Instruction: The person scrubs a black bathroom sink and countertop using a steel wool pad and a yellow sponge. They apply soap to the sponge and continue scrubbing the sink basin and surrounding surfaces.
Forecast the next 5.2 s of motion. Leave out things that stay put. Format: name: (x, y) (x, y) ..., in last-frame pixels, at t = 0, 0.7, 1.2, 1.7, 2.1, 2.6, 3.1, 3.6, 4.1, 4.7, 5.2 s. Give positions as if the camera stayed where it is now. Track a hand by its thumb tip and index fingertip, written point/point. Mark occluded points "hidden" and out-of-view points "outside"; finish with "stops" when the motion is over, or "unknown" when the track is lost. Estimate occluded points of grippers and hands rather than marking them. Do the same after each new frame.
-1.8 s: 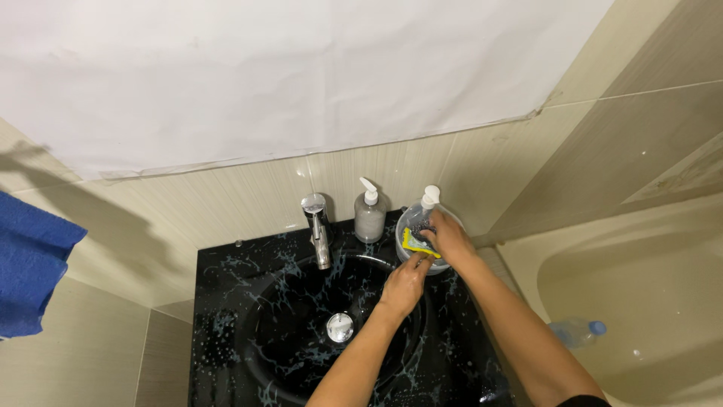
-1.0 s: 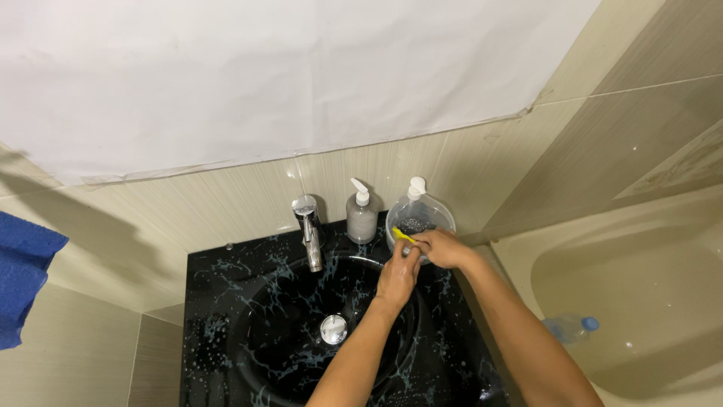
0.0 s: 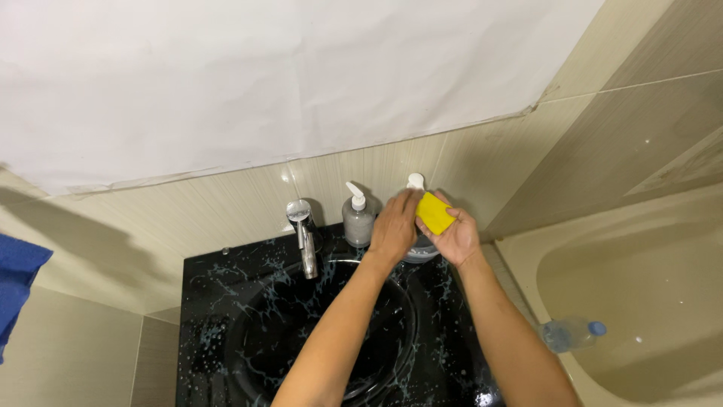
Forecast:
yellow sponge: (434, 213) (432, 210) (431, 223) (453, 243) (456, 256) (455, 269) (448, 266) (393, 312) (356, 373) (333, 368) (321, 357)
small grey soap bottle with white pump: (358, 222) (358, 222) (358, 222) (362, 212) (362, 214) (368, 228) (365, 261) (323, 328) outside outside outside
left hand: (411, 219)/(417, 192) (412, 202)/(422, 174) (390, 221)/(393, 208) (382, 222)/(342, 200) (381, 224)/(348, 199) (387, 240)/(352, 210) (380, 277)/(349, 239) (339, 349)/(307, 305) outside/(284, 390) outside outside
right hand: (450, 209)/(433, 192) (446, 194)/(424, 183) (449, 205)/(428, 199) (465, 233)/(458, 217) (464, 242)/(454, 233) (465, 254)/(455, 245) (465, 258)/(449, 245) (412, 295)/(382, 293) (376, 354)/(345, 351) (356, 354)/(331, 333) (342, 340)/(316, 323)

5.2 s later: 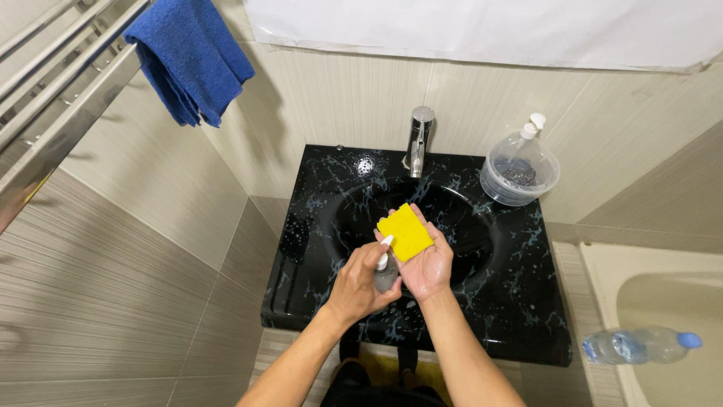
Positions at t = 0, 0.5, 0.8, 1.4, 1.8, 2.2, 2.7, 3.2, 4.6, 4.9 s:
yellow sponge: (406, 233) (399, 229) (398, 227) (407, 223) (408, 224) (410, 222) (414, 231) (394, 216) (403, 220) (395, 215)
left hand: (398, 280)/(385, 242) (397, 279)/(384, 240) (397, 283)/(383, 242) (398, 281)/(383, 243) (398, 279)/(387, 238) (400, 273)/(383, 225) (400, 270)/(384, 223) (401, 275)/(389, 230) (398, 268)/(382, 224) (401, 274)/(388, 229)
right hand: (430, 224)/(410, 205) (422, 219)/(403, 201) (421, 219)/(403, 199) (431, 216)/(417, 194) (431, 218)/(417, 196) (432, 217)/(419, 197) (436, 223)/(421, 203) (415, 205)/(394, 187) (425, 214)/(410, 192) (416, 206)/(400, 187)

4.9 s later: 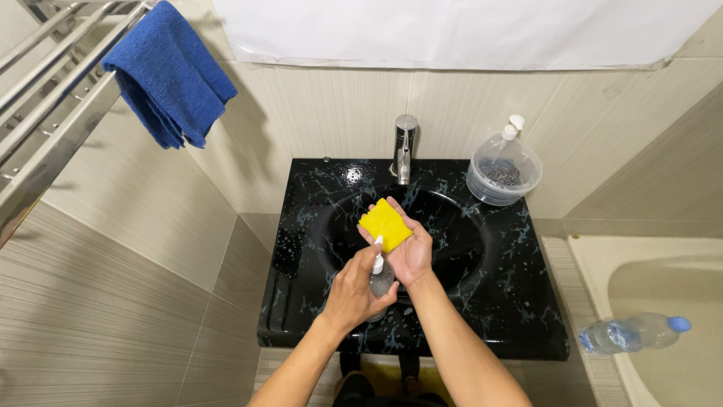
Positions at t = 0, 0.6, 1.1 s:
yellow sponge: (385, 225) (416, 244) (478, 290)
small grey soap bottle with white pump: (380, 277) (372, 279) (365, 290)
left hand: (394, 284)/(378, 240) (392, 292)/(369, 252) (388, 303)/(352, 263)
right hand: (405, 216)/(388, 197) (425, 235)/(415, 222) (478, 282)/(482, 276)

